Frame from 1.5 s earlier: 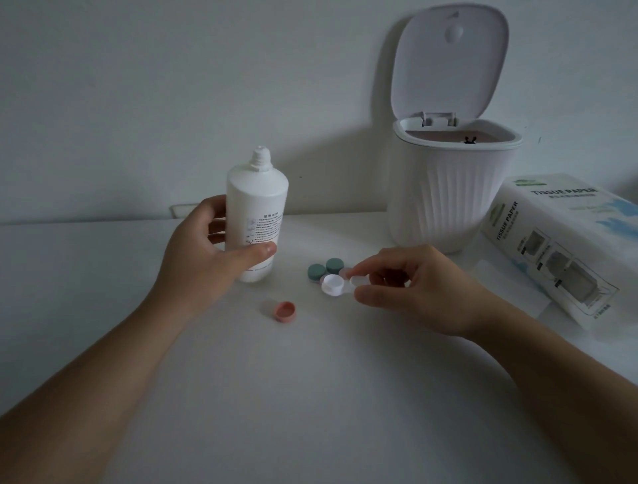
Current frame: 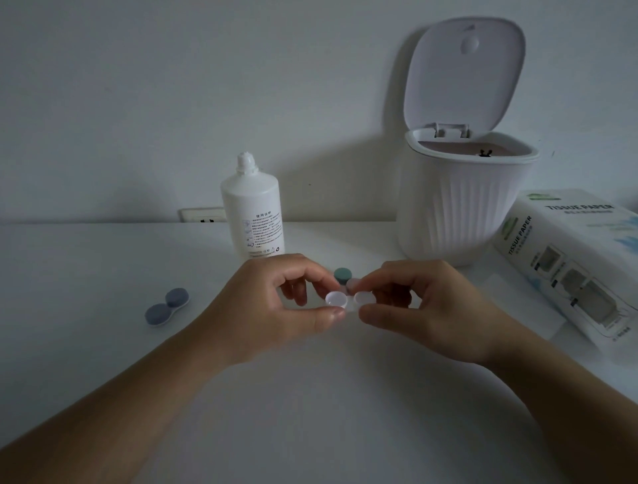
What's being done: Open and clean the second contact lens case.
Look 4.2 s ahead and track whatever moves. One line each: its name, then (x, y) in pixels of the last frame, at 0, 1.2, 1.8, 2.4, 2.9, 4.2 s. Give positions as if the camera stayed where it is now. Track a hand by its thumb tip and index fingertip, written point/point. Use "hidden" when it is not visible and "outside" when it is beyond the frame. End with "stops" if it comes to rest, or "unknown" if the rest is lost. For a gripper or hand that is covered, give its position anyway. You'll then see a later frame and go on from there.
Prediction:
salmon lens case cap: hidden hidden (360, 288) (357, 295) (357, 301) (358, 294)
left hand: (344, 316)/(338, 295) (330, 310)/(328, 296) (336, 314)/(335, 295) (339, 309)/(335, 295) (339, 309)/(337, 296) (337, 304)/(334, 291)
right hand: (363, 311)/(351, 294) (378, 299)/(387, 297) (365, 294)/(358, 272) (358, 304)/(343, 281) (358, 314)/(344, 293) (350, 313)/(348, 273)

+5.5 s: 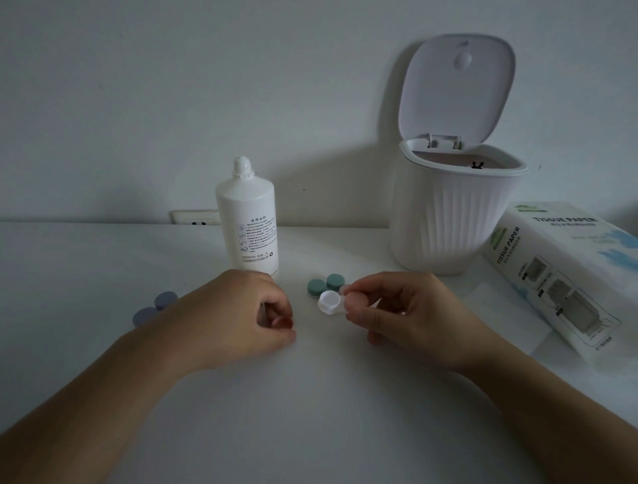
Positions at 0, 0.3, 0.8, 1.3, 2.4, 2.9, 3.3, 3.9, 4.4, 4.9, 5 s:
white lens case base: (342, 304) (341, 305) (341, 306) (340, 305) (340, 307) (339, 308) (338, 307) (336, 319) (333, 319) (280, 322) (253, 328)
salmon lens case cap: (356, 300) (355, 302) (353, 302) (353, 299) (352, 300) (352, 301) (351, 301) (349, 313) (345, 313) (292, 317) (266, 320)
salmon lens case cap: (282, 322) (298, 292) (320, 284) (326, 297) (326, 298) (326, 300) (326, 300) (322, 312) (320, 313) (267, 311) (238, 318)
left hand: (293, 331)/(287, 325) (307, 307)/(307, 291) (326, 293)/(312, 281) (331, 305)/(330, 287) (328, 315)/(339, 292) (334, 316)/(342, 280) (332, 312)/(342, 289) (333, 330)/(331, 314) (330, 329)/(326, 311) (274, 325)/(274, 312) (249, 328)/(248, 313)
right hand: (351, 310)/(349, 300) (350, 308)/(347, 303) (347, 308)/(343, 302) (347, 310)/(342, 304) (347, 311)/(340, 302) (346, 311)/(340, 302) (348, 314)/(341, 305) (345, 325)/(336, 309) (342, 326)/(331, 309) (349, 288)/(352, 274) (344, 289)/(349, 277)

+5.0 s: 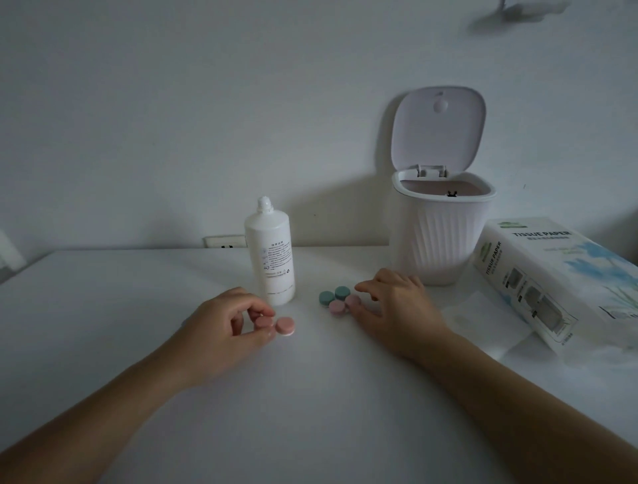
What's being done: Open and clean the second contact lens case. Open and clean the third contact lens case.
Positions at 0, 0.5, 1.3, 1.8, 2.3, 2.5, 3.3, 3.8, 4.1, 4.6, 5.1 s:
white lens case base: (275, 330) (239, 333) (236, 326) stops
salmon lens case cap: (285, 324) (247, 326) (243, 316) stops
salmon lens case cap: (263, 322) (225, 329) stops
white lens case base: (345, 309) (343, 312) (350, 330) (350, 331) (348, 336) (349, 337) (350, 337) (350, 338) (350, 338) (348, 343) (348, 344)
light pink lens case cap: (352, 300) (351, 307) (360, 324) (359, 326) (356, 330) (357, 331) (358, 330) (360, 330) (361, 329) (365, 315) hidden
light pink lens case cap: (337, 306) (334, 307) (340, 325) (339, 326) (337, 330) (337, 333) (338, 332) (339, 332) (339, 333) (336, 338) (336, 338)
left hand: (271, 331)/(270, 319) (241, 329)/(230, 331) (348, 336)/(349, 317) (349, 336)/(343, 324) (349, 344)/(343, 329) (349, 349)/(342, 330) (350, 347)/(346, 323) (350, 346)/(342, 330) (348, 348)/(342, 333) (346, 354)/(342, 332) (346, 354)/(341, 333)
right hand: (349, 298)/(354, 289) (339, 309)/(360, 313) (350, 328)/(366, 323) (350, 330)/(364, 328) (349, 329)/(345, 310) (348, 335)/(354, 328) (351, 335)/(350, 328) (355, 342)/(344, 321) (354, 334)/(352, 330) (364, 319)/(365, 313) (355, 352)/(353, 334)

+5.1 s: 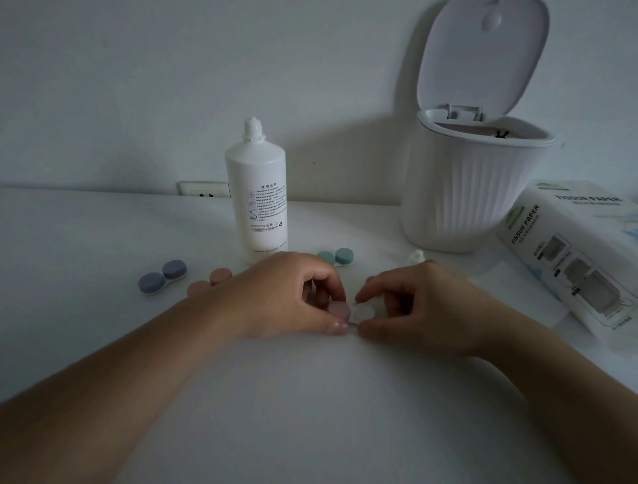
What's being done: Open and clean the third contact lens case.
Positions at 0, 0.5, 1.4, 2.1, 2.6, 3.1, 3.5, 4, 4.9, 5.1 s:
light pink lens case cap: (339, 309) (339, 310) (339, 309) (338, 308) (339, 309) (339, 308) (338, 291) (317, 287) stops
left hand: (350, 329)/(344, 303) (350, 327)/(350, 310) (359, 322)/(354, 287) (356, 332)/(353, 286) (351, 323)/(350, 292) (345, 314)/(367, 285) (357, 297)/(360, 283) (343, 293)/(325, 275) (351, 333)/(347, 305) (351, 330)/(348, 313)

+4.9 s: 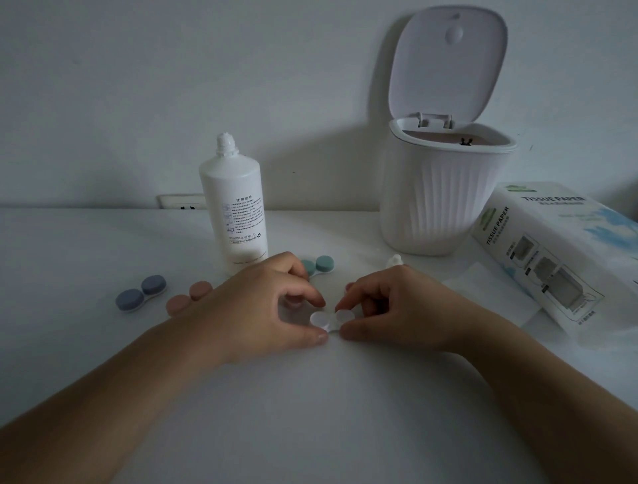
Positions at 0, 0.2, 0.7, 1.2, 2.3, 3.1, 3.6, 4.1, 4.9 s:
white lens case base: (332, 320) (332, 320) (333, 318) (333, 310) (359, 225) (424, 111) (437, 122) hidden hidden
white tissue sheet: (492, 294) (492, 294) (492, 294) hidden (502, 278) (508, 280) (491, 281) (499, 279) (506, 278)
left hand: (331, 340)/(327, 313) (330, 337)/(327, 321) (334, 335)/(329, 324) (328, 324)/(322, 317) (349, 234)/(347, 224) (413, 126)/(409, 115) (429, 111)/(425, 124) (410, 89)/(421, 108) (418, 91)/(425, 114)
right hand: (340, 329)/(339, 313) (340, 329)/(339, 315) (358, 285)/(359, 278) (447, 292)/(464, 296) (488, 256)/(479, 258) (496, 261)/(466, 262) (472, 262)/(461, 266) (481, 260)/(461, 264) (492, 260)/(464, 266)

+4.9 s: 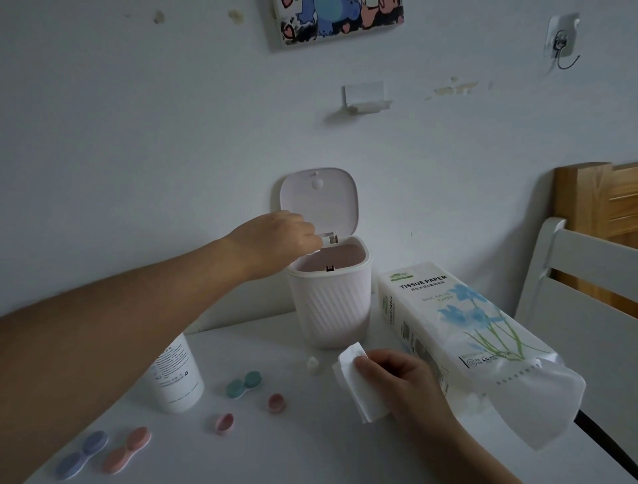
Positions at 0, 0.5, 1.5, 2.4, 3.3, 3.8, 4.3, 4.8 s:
white lens case base: hidden hidden (256, 355) (252, 370) (259, 369) (246, 372) (243, 402) (261, 371)
white tissue sheet: (359, 382) (361, 383) (272, 340) (262, 400) (270, 365) (276, 346) (262, 379) (274, 364)
left hand: (291, 237)/(302, 248) (280, 242)/(292, 251) (250, 372)/(248, 345) (249, 378)/(254, 363) (256, 376)/(249, 365) (237, 371)/(248, 345) (240, 392)/(249, 362) (257, 385)/(255, 364)
right hand: (359, 362)/(350, 365) (354, 362)/(351, 369) (276, 317)/(264, 319) (263, 373)/(264, 399) (268, 356)/(265, 375) (283, 344)/(273, 354) (261, 374)/(259, 379) (272, 360)/(268, 373)

